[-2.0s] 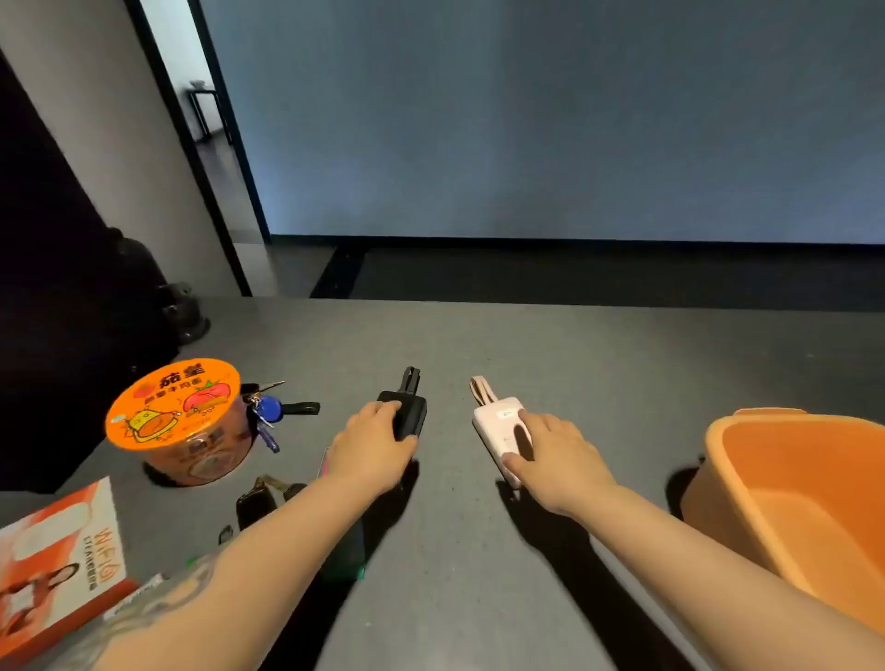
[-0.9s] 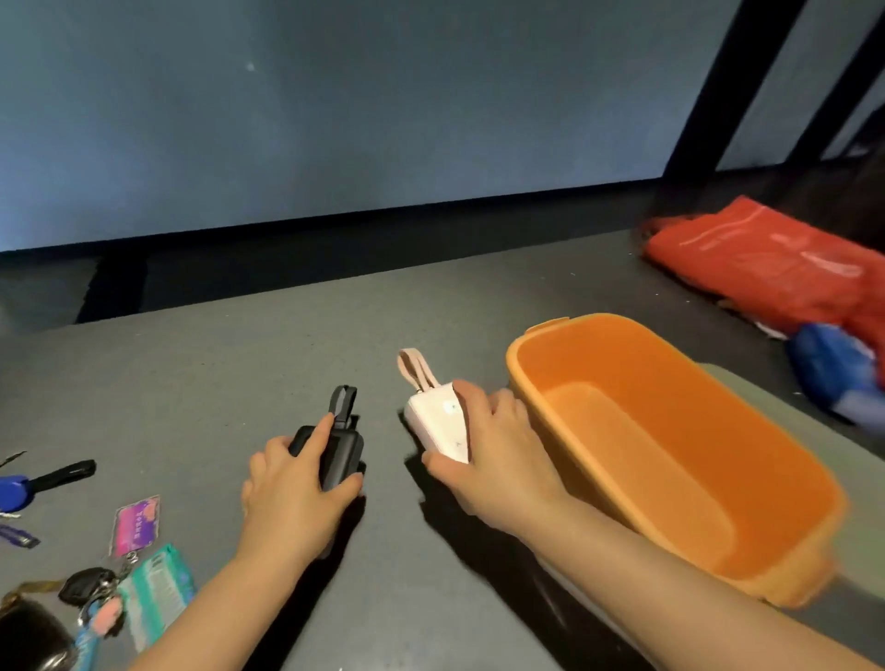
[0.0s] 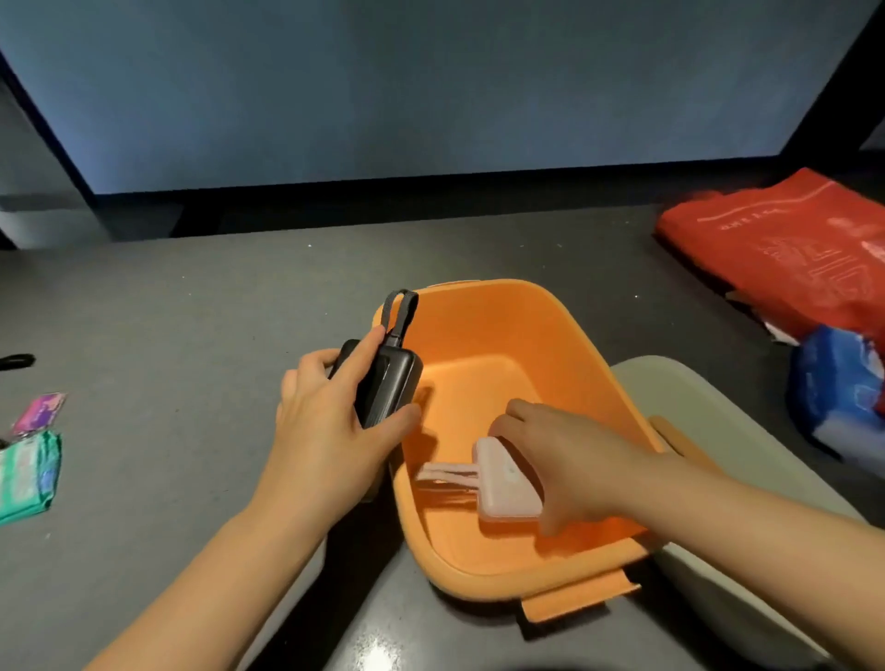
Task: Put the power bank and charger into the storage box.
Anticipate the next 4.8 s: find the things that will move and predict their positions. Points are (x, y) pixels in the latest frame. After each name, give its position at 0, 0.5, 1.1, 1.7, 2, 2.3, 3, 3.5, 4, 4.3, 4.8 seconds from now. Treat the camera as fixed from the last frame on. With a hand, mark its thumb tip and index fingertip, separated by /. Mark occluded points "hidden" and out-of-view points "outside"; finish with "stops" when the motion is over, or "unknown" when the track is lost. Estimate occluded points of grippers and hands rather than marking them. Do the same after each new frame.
pink power bank: (512, 481) (518, 527) (522, 511) (598, 482) (598, 482) (598, 482) (598, 482) hidden hidden hidden hidden
black power bank: (379, 386) (460, 361) (507, 384) (497, 500) (516, 505) (519, 505) (537, 504) (568, 496) (395, 473) stops
orange storage box: (512, 436) (512, 436) (512, 436) (512, 436) (512, 436) (512, 436) (512, 436) (512, 436) (512, 436) (466, 433) (404, 408)
left hand: (418, 405)/(378, 313) (497, 389)/(475, 289) (535, 423)/(525, 316) (554, 517)/(511, 436) (568, 483)/(508, 438) (516, 487)/(563, 457) (510, 535)/(534, 463) (572, 532)/(544, 446) (486, 435)/(488, 390) (347, 418)/(402, 373) (252, 441)/(237, 388)
right hand: (541, 536)/(493, 447) (545, 544)/(481, 477) (538, 522)/(505, 461) (728, 483)/(697, 433) (696, 469)/(672, 432) (703, 462)/(677, 429) (610, 457)/(595, 427) (610, 443)/(596, 416) (616, 430)/(621, 370) (580, 429)/(572, 370) (397, 438)/(405, 355)

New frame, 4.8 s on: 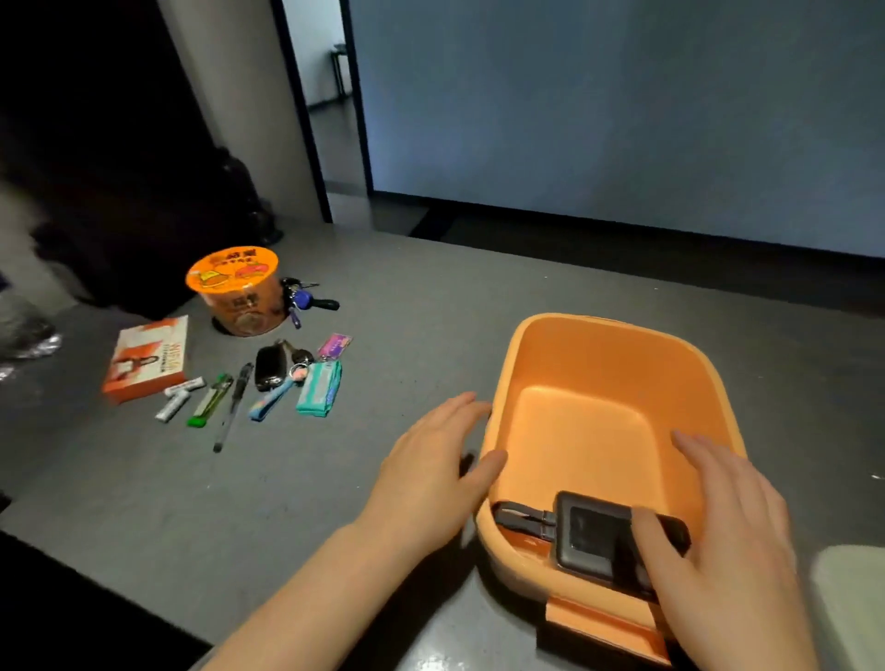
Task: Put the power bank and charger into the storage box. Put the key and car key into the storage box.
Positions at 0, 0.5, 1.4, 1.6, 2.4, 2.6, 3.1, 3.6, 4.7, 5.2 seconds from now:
black car key fob: (270, 367) (270, 367) (270, 367) (268, 361) (318, 361) (325, 361) (319, 350) (421, 345) (548, 456) (527, 484)
key bunch with blue strap and pink charms: (301, 368) (301, 368) (301, 368) (301, 368) (303, 362) (302, 365) (279, 349) (320, 325) (534, 334) (528, 335)
left hand: (502, 445)/(498, 394) (257, 421)/(265, 396) (211, 389)/(202, 383) (216, 383)/(207, 379) (300, 348)/(315, 330) (297, 356)/(315, 346) (279, 345)/(286, 334) (339, 307)/(353, 296) (534, 317)/(545, 313) (532, 321)/(540, 317)
right hand: (631, 508)/(668, 430) (314, 440)/(311, 397) (214, 388)/(226, 379) (245, 368)/(264, 349) (299, 371)/(323, 337) (308, 370)/(329, 339) (303, 361)/(327, 330) (409, 368)/(422, 327) (548, 477)/(538, 433) (535, 492)/(514, 469)

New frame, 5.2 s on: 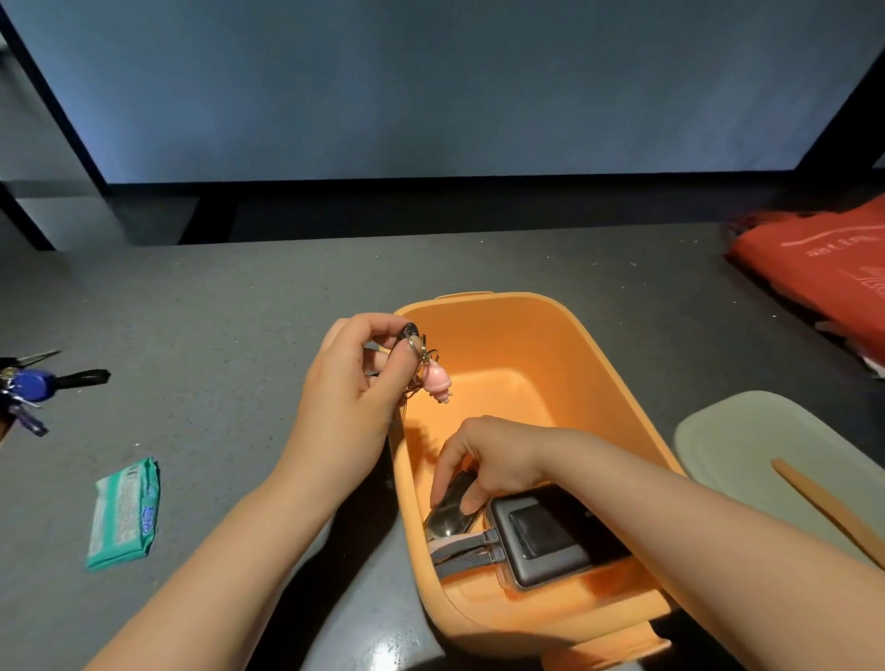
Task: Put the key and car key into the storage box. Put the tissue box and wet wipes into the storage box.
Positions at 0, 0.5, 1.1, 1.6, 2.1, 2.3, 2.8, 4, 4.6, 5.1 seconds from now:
key bunch with blue strap and pink charms: (419, 362) (429, 363) (514, 357) (573, 442) (539, 467) (534, 462) stops
teal wet wipes pack: (124, 513) (124, 513) (124, 513) (124, 513) (124, 513) (124, 513) (124, 513) (119, 504) (151, 496) (624, 418)
orange and white WiFi box: outside outside outside outside outside outside outside outside outside (347, 390)
left hand: (411, 336)/(418, 327) (423, 341)/(430, 329) (529, 335)/(537, 320) (586, 425)/(554, 421) (519, 448)/(536, 453) (531, 424)/(543, 419) (168, 484)/(189, 467) outside outside (402, 448)/(345, 281)
right hand: (463, 509)/(432, 494) (453, 481)/(434, 464) (566, 412)/(552, 383) (690, 433)/(691, 411) (664, 420)/(660, 397) (641, 416)/(638, 394) (260, 533)/(226, 510) (19, 536)/(23, 471) (94, 551)/(102, 481) (578, 471)/(627, 383)

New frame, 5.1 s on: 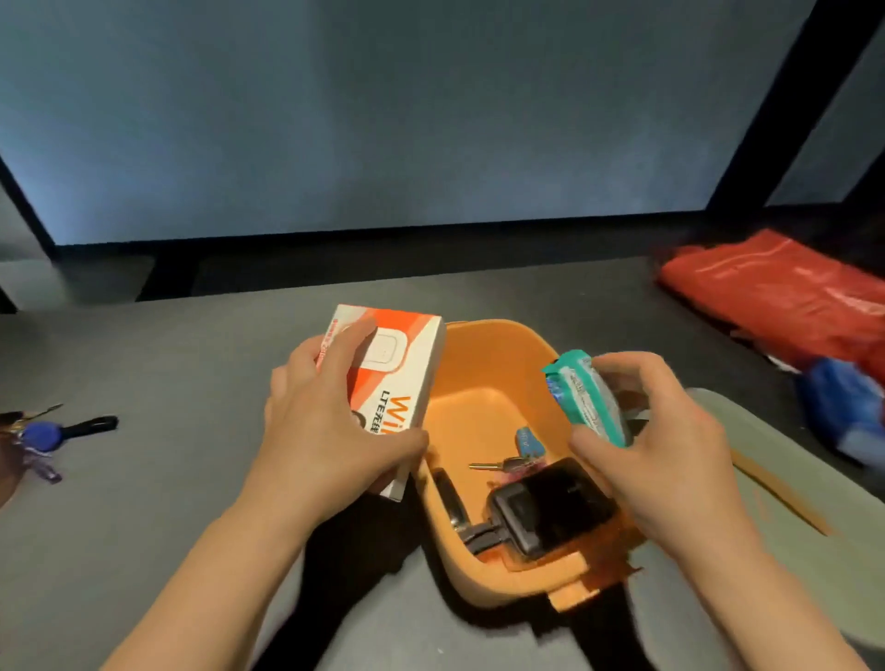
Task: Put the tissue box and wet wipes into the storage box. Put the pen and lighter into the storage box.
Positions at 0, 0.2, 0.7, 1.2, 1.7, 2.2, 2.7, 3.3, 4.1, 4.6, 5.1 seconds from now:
teal wet wipes pack: (588, 400) (643, 404) (615, 377) (573, 392) (532, 466) (500, 553) (511, 554) (499, 563) hidden hidden hidden
orange and white WiFi box: (383, 392) (483, 362) (480, 406) (480, 412) (467, 415) stops
black capped clear pen: outside outside outside outside outside outside outside outside outside outside (54, 607)
left hand: (428, 433)/(378, 309) (510, 411)/(475, 300) (476, 450)/(493, 375) (452, 447)/(486, 394) (472, 422)/(492, 414) (462, 447)/(482, 434) (467, 447)/(482, 439) (467, 448)/(485, 441) (79, 642)/(90, 601) outside outside
right hand: (560, 434)/(586, 363) (619, 432)/(656, 364) (600, 404)/(623, 338) (564, 416)/(576, 356) (545, 498)/(524, 432) (513, 566)/(474, 530) (521, 557)/(512, 505) (517, 558)/(505, 519) (165, 605)/(137, 582) outside (67, 612)/(77, 608)

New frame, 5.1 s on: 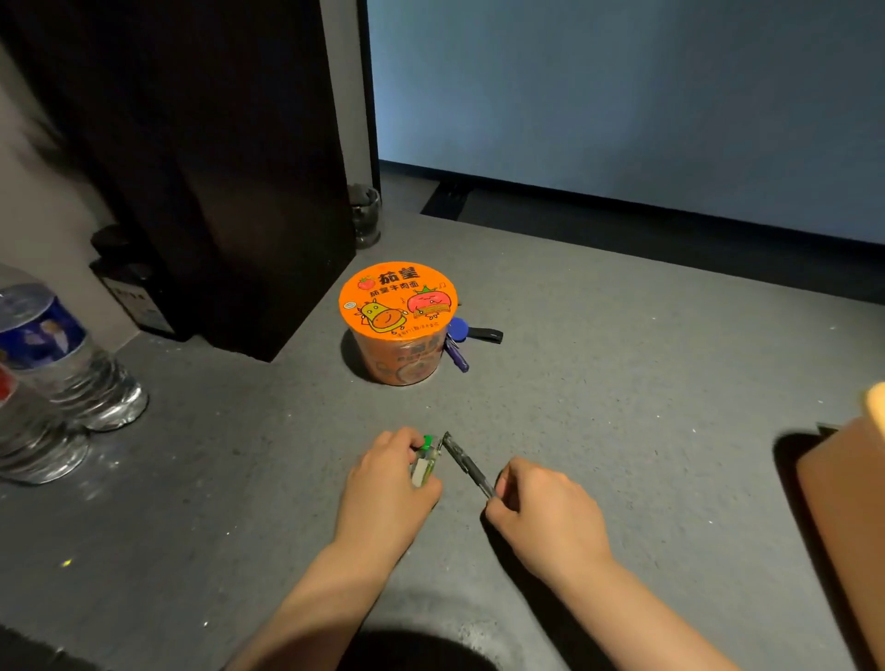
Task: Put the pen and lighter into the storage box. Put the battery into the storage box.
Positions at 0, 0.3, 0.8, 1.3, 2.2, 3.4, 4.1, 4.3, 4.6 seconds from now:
black capped clear pen: (481, 481) (576, 472) outside outside outside stops
green lighter: (425, 463) (453, 450) outside outside outside hidden hidden hidden hidden
white battery: (376, 503) (376, 503) (376, 503) (376, 503) (376, 503) (376, 503) (376, 503) (383, 502) (393, 510)
left hand: (431, 471)/(426, 443) (458, 463)/(457, 443) outside outside outside (575, 520)/(598, 515) (360, 525)/(359, 499) (399, 510)/(388, 491) (415, 525)/(389, 503)
right hand: (496, 494)/(502, 495) (601, 500)/(606, 504) outside outside outside (774, 578)/(771, 568) (441, 539)/(431, 512) (446, 532)/(436, 508) (425, 543)/(416, 505)

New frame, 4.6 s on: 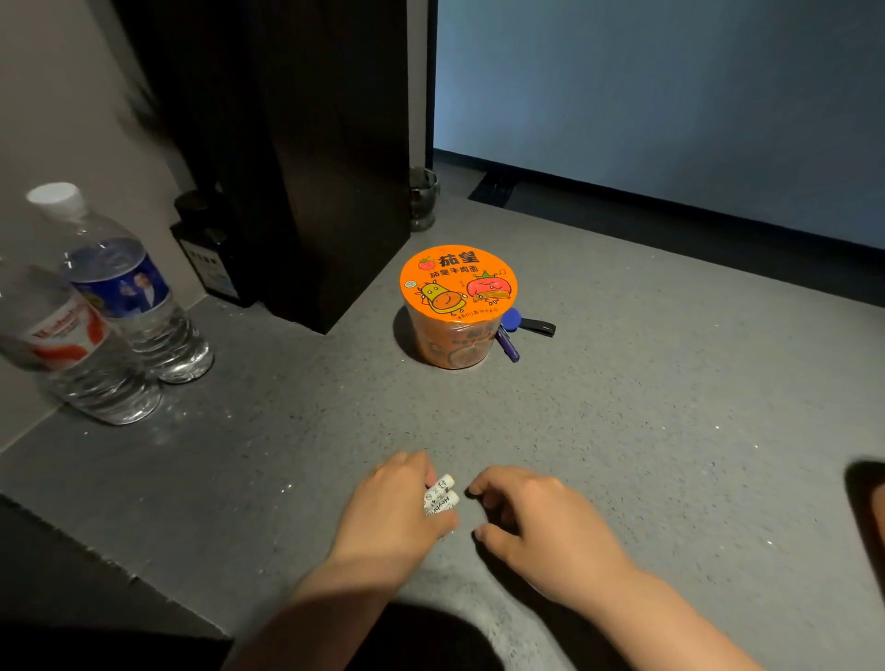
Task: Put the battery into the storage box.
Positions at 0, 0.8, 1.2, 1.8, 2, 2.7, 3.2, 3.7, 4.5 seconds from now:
white battery: (438, 488) (461, 532) (802, 525) outside outside outside outside hidden hidden
white battery: (444, 502) (485, 536) outside outside outside outside outside outside hidden
left hand: (461, 506)/(436, 481) (511, 568)/(491, 562) outside/(865, 569) outside outside outside outside outside outside
right hand: (472, 524)/(464, 486) (492, 549)/(473, 500) outside outside outside outside outside outside outside

